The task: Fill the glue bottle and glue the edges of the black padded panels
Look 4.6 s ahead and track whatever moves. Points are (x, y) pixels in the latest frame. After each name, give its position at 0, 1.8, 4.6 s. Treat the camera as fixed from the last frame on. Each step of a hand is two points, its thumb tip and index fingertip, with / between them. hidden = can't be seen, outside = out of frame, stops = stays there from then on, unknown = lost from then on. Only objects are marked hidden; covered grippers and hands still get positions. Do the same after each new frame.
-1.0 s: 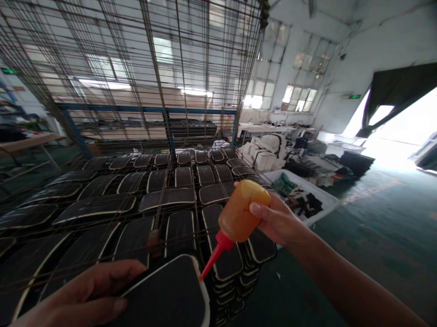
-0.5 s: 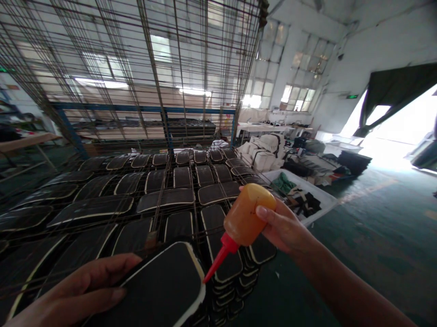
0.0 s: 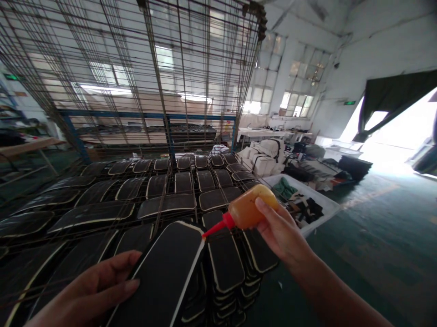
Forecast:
amber glue squeeze bottle with red nozzle: (249, 208) (241, 251) (224, 262)
right hand: (258, 200)/(255, 199) (252, 257)/(246, 213) (242, 242)/(221, 236)

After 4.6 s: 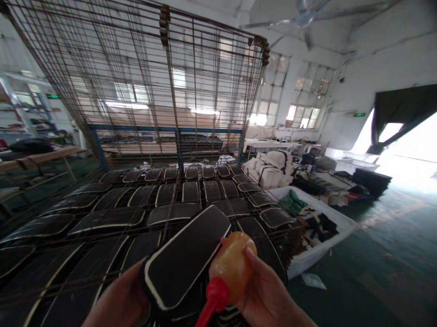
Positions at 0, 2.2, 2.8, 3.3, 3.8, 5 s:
amber glue squeeze bottle with red nozzle: (231, 270) (270, 241) (262, 262) (260, 288) (244, 295) (246, 258)
black padded panel with pale edges: hidden (182, 292) (178, 296) (173, 287) hidden (193, 272)
right hand: (248, 252)/(227, 245) (282, 236)/(280, 218) (272, 263)/(268, 230) (273, 307)/(267, 244) (265, 291)/(253, 252) (259, 244)/(247, 230)

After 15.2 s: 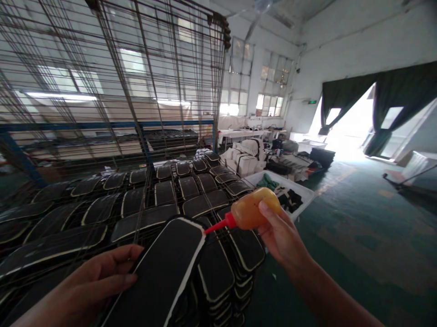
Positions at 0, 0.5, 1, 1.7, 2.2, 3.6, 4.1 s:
amber glue squeeze bottle with red nozzle: (252, 210) (243, 225) (233, 254) (240, 275) (254, 266) (260, 221) (210, 250)
black padded panel with pale edges: hidden (156, 280) (138, 303) (130, 278) (147, 256) (151, 223) hidden
right hand: (261, 202)/(258, 199) (252, 217)/(249, 208) (240, 254)/(240, 215) (251, 290)/(248, 228) (265, 277)/(269, 228) (274, 216)/(265, 211) (227, 237)/(209, 235)

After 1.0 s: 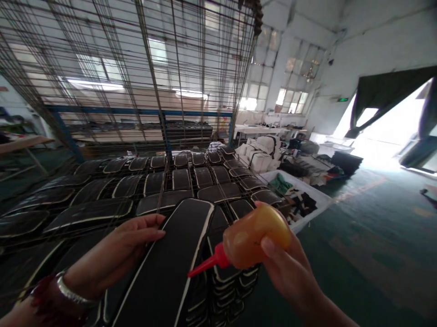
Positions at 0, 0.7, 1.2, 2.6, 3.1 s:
amber glue squeeze bottle with red nozzle: (253, 238) (260, 258) (272, 253) (278, 214) (227, 233)
black padded panel with pale edges: (167, 263) (158, 244) (170, 230) (174, 202) hidden
left hand: (176, 236)/(174, 228) (147, 219)/(149, 212) (143, 231)/(144, 223) (176, 215)/(169, 208) unknown
right hand: (262, 239)/(260, 205) (272, 271)/(268, 219) (287, 262)/(288, 222) (294, 211)/(283, 206) (245, 224)/(226, 220)

